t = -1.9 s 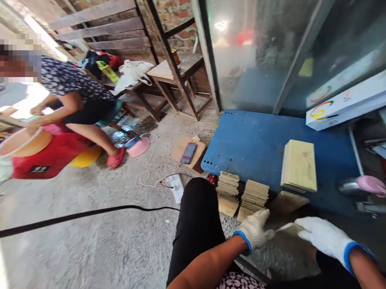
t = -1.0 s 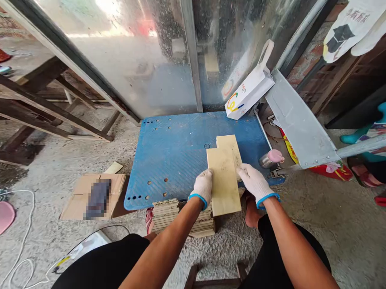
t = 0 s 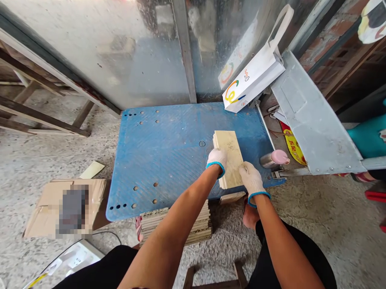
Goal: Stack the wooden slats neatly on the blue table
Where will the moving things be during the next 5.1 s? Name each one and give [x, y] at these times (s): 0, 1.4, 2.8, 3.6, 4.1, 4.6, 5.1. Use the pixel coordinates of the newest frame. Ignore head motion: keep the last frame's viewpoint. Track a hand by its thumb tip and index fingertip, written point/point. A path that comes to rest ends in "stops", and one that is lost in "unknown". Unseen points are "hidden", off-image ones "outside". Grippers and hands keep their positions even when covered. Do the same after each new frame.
speckled wooden slat: [233, 197] [233, 197] [233, 197] [240, 198] [239, 206] [234, 216] [231, 187]
left hand: [223, 151]/[225, 153] [224, 156]/[216, 140] [231, 221]/[224, 198] [233, 215]/[227, 199] [231, 213]/[231, 213] [232, 211]/[230, 211] [219, 176]/[216, 176]
right hand: [240, 167]/[241, 162] [242, 170]/[244, 164] [250, 204]/[245, 192] [250, 206]/[248, 198] [248, 213]/[249, 213] [248, 211]/[245, 207] [234, 203]/[248, 168]

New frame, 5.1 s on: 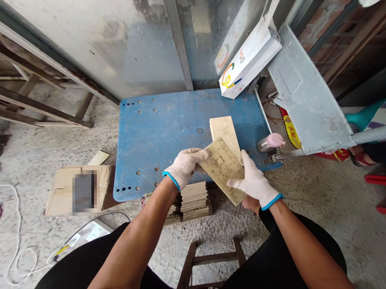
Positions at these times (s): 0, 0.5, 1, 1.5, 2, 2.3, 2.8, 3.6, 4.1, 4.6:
speckled wooden slat: [225, 169] [213, 169] [235, 152] [227, 141] [225, 141] stops
dark-stained wooden slat: [230, 180] [230, 180] [230, 180] [230, 180] [230, 180] [230, 180] [230, 180] [230, 187] [221, 190] [207, 186]
left hand: [211, 156]/[209, 157] [203, 161]/[202, 163] [200, 190]/[195, 195] [188, 197]/[190, 191] [193, 198]/[194, 191] [194, 199]/[194, 192] [196, 199]/[196, 193] [199, 202]/[200, 194] [209, 197]/[213, 199] [198, 182]/[200, 183]
right hand: [227, 182]/[241, 151] [215, 194]/[226, 161] [221, 157]/[243, 140] [215, 145]/[235, 134] [214, 145]/[232, 134] [214, 143]/[232, 133] [243, 174]/[243, 170] [236, 185]/[235, 185] [231, 167]/[234, 170] [235, 143]/[238, 146]

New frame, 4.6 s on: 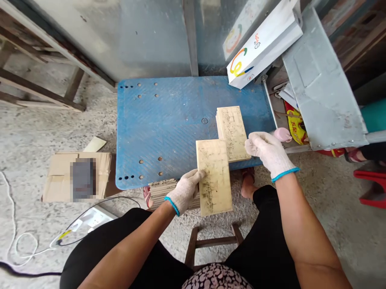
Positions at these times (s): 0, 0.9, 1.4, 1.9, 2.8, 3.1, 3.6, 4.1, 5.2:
dark-stained wooden slat: [214, 177] [228, 145] [233, 132] stops
right hand: [249, 136]/[249, 139] [281, 130]/[279, 137] [262, 139]/[260, 143] [246, 149]/[245, 151] [245, 148]/[246, 140] [245, 147]/[246, 140] [246, 148]/[246, 139] [247, 148]/[244, 139] [246, 146]/[247, 137]

